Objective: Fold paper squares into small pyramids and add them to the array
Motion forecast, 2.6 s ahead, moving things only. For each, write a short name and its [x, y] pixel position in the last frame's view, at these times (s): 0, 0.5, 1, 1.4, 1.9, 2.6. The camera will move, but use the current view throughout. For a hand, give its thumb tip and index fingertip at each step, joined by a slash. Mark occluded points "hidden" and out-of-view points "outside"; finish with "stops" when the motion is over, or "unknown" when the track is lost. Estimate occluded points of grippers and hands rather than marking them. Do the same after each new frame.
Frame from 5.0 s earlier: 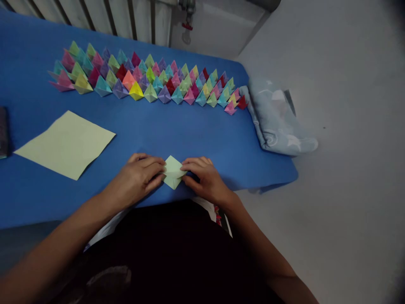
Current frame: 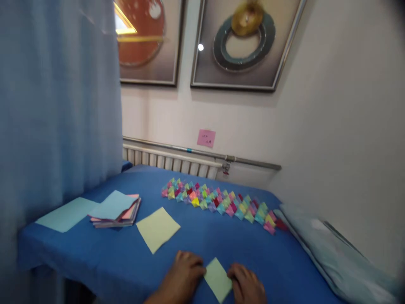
small folded pale green paper: [218, 279] [215, 276] [216, 275] [215, 273] [221, 296] [216, 301]
left hand: [202, 270]/[205, 271] [213, 265]/[218, 256] [213, 269]/[213, 264] [211, 269]/[204, 264] [223, 281]/[220, 275] [221, 289]/[214, 281]
right hand: [236, 273]/[226, 273] [233, 279]/[224, 275] [247, 273]/[244, 268] [242, 281]/[238, 276] [227, 284]/[227, 264] outside/[214, 288]

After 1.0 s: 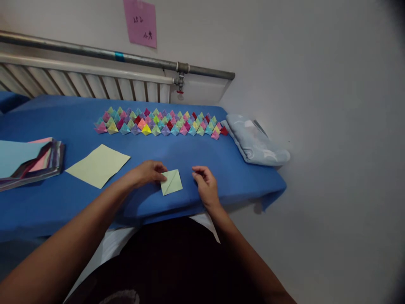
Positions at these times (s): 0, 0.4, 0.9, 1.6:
small folded pale green paper: [171, 182] [166, 182] [172, 194] [168, 198]
left hand: [167, 179]/[169, 175] [160, 181]/[155, 180] [172, 185]/[172, 182] [171, 190]/[167, 187]
right hand: [195, 172]/[193, 169] [187, 179]/[184, 177] [176, 185]/[178, 172] [175, 200]/[166, 191]

